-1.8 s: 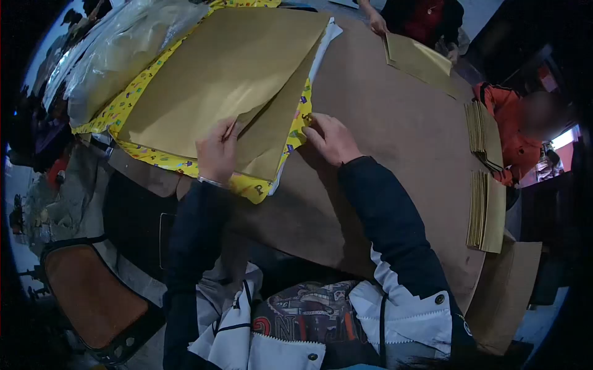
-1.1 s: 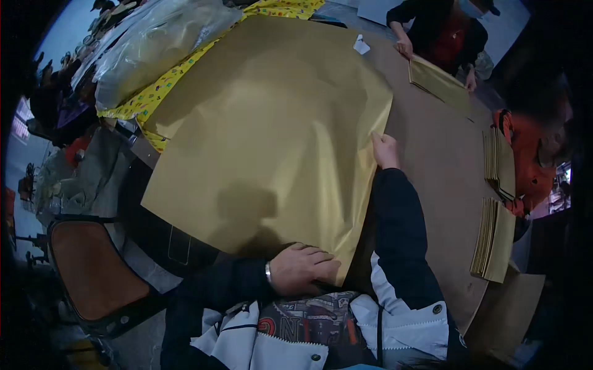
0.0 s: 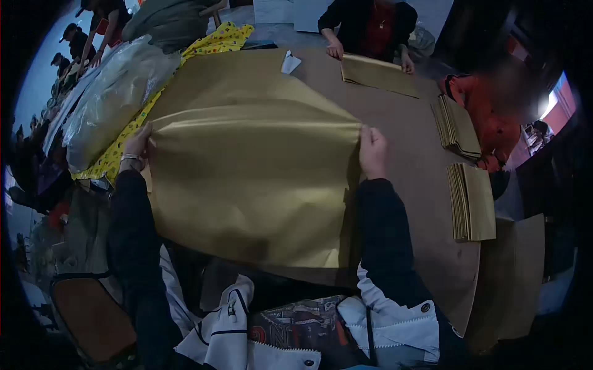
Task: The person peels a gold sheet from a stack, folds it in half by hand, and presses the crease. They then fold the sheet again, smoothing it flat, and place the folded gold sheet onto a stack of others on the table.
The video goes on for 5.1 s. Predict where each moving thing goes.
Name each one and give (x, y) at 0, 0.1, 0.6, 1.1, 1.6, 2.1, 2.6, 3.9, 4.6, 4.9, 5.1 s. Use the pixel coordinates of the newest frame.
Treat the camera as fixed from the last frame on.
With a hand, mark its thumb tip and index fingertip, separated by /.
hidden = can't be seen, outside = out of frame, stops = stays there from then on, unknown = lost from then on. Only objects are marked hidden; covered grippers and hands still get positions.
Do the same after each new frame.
gold paper sheet: (255, 153) (266, 151) (427, 212) (381, 217) (361, 224) (363, 215) (357, 206) (349, 210) (349, 210) (355, 209) (356, 210)
left hand: (147, 123)/(152, 129) (135, 106)/(145, 107) (102, 72)/(118, 48) (282, 110)/(286, 110) (286, 138)/(288, 138) (290, 131)/(291, 134) (281, 196)/(273, 194) (268, 249)/(262, 218) (272, 256)/(269, 254) (279, 207)/(279, 203) (281, 150)/(284, 157)
right hand: (364, 126)/(360, 138) (401, 121)/(391, 127) (567, 222)/(566, 205) (507, 148)/(504, 150) (451, 174)/(454, 181) (437, 223)/(443, 220) (436, 214)/(444, 219) (441, 231)/(443, 223) (437, 226)/(441, 222) (439, 227)/(444, 225) (439, 231)/(442, 230)

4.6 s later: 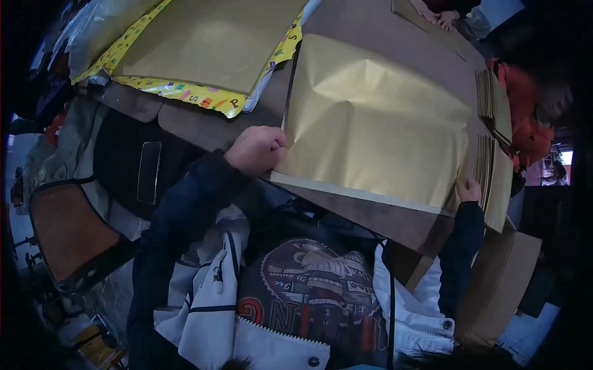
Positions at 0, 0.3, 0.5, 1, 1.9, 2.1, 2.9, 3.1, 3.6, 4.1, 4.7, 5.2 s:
gold paper sheet: (378, 125) (385, 126) (386, 128) (397, 119) (388, 105) (390, 108) (398, 96) (398, 96) (386, 91) (386, 92) (398, 97) (403, 101)
left hand: (284, 151)/(280, 148) (304, 95)/(304, 93) (316, 41)/(316, 51) (337, 20)/(341, 29) (318, 56)/(312, 44) (319, 64)/(309, 53) (313, 42)/(303, 42) (314, 50)/(305, 40) (308, 52)/(307, 43) (309, 50)/(307, 49) (307, 51)/(308, 45) (303, 54)/(304, 43)
right hand: (457, 182)/(461, 180) (459, 184)/(464, 185) (462, 185)/(463, 187) (462, 185)/(463, 188) (458, 177)/(458, 185) (457, 177)/(456, 185) (463, 154)/(459, 161) (462, 154)/(458, 159) (462, 156)/(458, 162) (462, 159)/(458, 165) (460, 161)/(461, 169) (457, 164)/(459, 166)

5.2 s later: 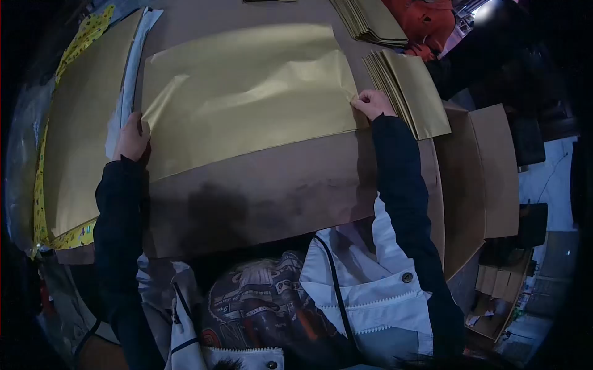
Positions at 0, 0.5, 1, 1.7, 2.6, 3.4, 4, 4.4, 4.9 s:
gold paper sheet: (250, 92) (247, 95) (237, 93) (228, 94) (246, 97) (238, 94) (260, 86) (259, 88) (252, 83)
left hand: (143, 125)/(139, 114) (142, 129)/(140, 114) (140, 122)/(141, 116) (145, 123)/(141, 115) (142, 124)/(141, 115) (215, 142)/(213, 132) (237, 143)/(237, 124) (237, 142)/(234, 128) (250, 138)/(245, 111)
right hand: (352, 103)/(358, 102) (352, 102)/(359, 103) (353, 103)/(359, 102) (357, 101)/(363, 102) (350, 105)/(358, 105) (352, 103)/(359, 102) (237, 120)/(247, 99) (315, 127)/(330, 109) (236, 110)/(241, 91)

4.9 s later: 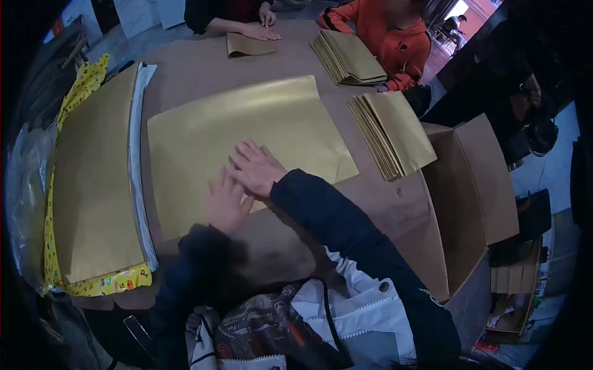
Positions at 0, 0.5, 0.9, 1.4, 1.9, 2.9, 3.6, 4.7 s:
gold paper sheet: (246, 148) (230, 147) (234, 146) (233, 145) (237, 149) (245, 153) (239, 149) (252, 144)
left hand: (250, 199)/(242, 175) (250, 198)/(245, 173) (249, 198)/(244, 175) (249, 202)/(244, 177) (248, 123)/(240, 105) (172, 123)/(163, 111) (169, 116)/(159, 112) (161, 197)/(165, 197)
right hand: (235, 175)/(237, 155) (283, 96)/(291, 82) (224, 113)/(236, 93) (223, 109)/(230, 91) (265, 91)/(276, 77) (226, 99)/(234, 83) (289, 83)/(301, 72) (224, 194)/(223, 155)

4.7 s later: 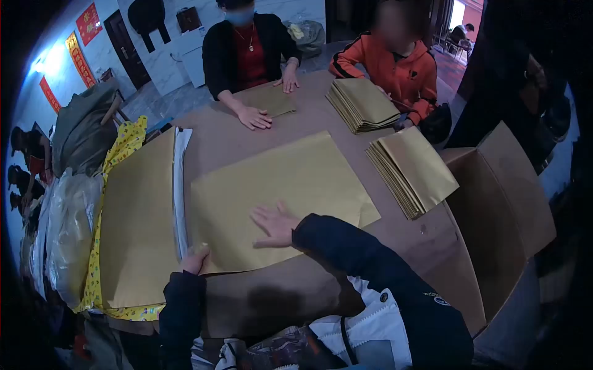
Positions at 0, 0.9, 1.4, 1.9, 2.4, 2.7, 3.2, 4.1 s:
gold paper sheet: (281, 202) (282, 242) (285, 256) (281, 244) (283, 235) stops
left hand: (204, 246)/(207, 247) (218, 256)/(199, 228) (211, 285)/(215, 289) (221, 282)/(219, 278) (224, 278)/(216, 265) (221, 270)/(215, 262) (225, 266)/(219, 256) (226, 201)/(223, 197)
right hand: (257, 245)/(255, 212) (325, 294)/(312, 288) (357, 285)/(348, 281) (351, 256)/(352, 255) (345, 241)/(350, 239) (347, 242)/(354, 225) (354, 229)/(357, 219) (349, 230)/(349, 224)

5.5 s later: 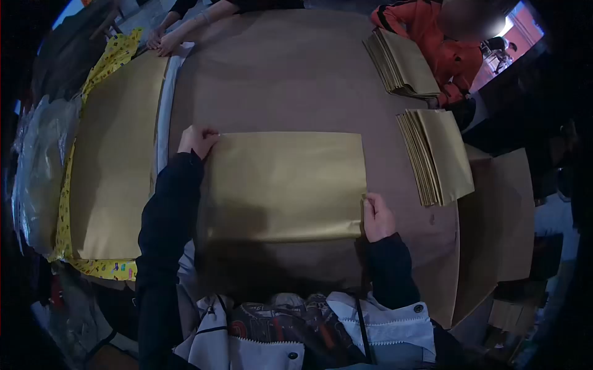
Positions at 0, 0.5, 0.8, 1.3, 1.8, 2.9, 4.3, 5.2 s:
gold paper sheet: (285, 186) (289, 185) (289, 184) (275, 186) (274, 186) (273, 187) (289, 188) (296, 189)
left hand: (216, 136)/(214, 132) (214, 135)/(213, 131) (214, 135)/(214, 131) (219, 144)/(214, 133) (241, 171)/(234, 144) (248, 260)/(238, 226) (319, 213)/(313, 185) (239, 237)/(229, 206)
right hand: (367, 201)/(367, 196) (365, 201)/(369, 195) (357, 176)/(363, 159) (292, 154)/(297, 129) (290, 156)/(296, 129) (289, 160)/(293, 133) (348, 225)/(359, 199) (260, 261)/(261, 225)

